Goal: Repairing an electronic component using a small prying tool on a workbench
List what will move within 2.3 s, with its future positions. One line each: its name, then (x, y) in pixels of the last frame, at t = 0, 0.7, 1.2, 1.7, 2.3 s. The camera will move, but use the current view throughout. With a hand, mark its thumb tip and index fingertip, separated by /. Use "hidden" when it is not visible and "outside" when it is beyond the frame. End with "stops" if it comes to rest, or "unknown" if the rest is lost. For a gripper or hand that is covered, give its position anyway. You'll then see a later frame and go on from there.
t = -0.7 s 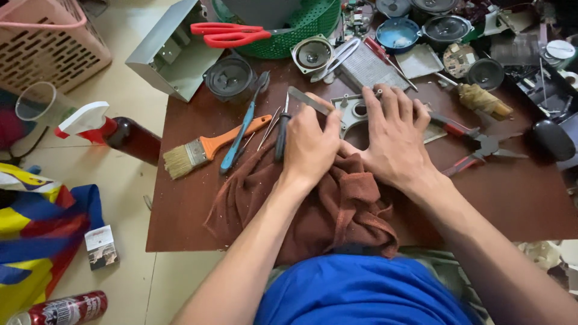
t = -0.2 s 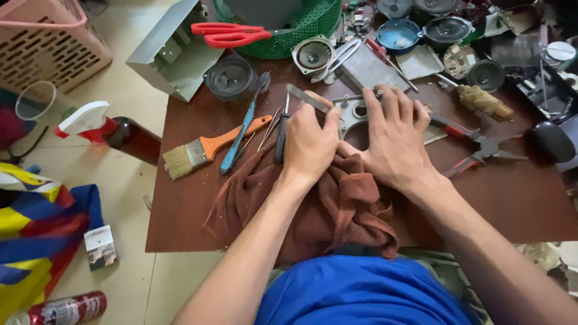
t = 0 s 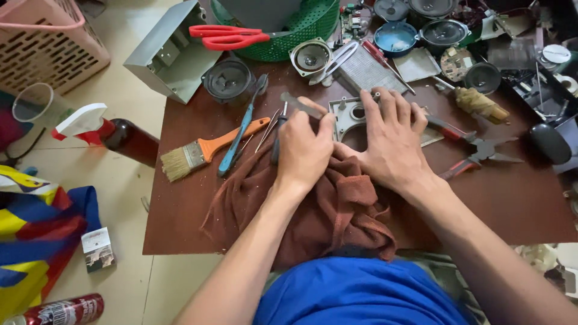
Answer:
flat metal prying tool: (307, 108) (323, 142) (333, 157) (346, 156) (344, 176)
gray plastic speaker faceplate: (369, 131) (368, 132) (368, 139) stops
left hand: (328, 115)/(324, 115) (337, 136)/(333, 137) (340, 150)/(337, 150) (339, 152)/(342, 150) (341, 165)/(341, 164)
right hand: (332, 147)/(364, 95) (333, 146)/(363, 95) (340, 151)/(370, 101) (348, 154)/(369, 102) (341, 180)/(370, 104)

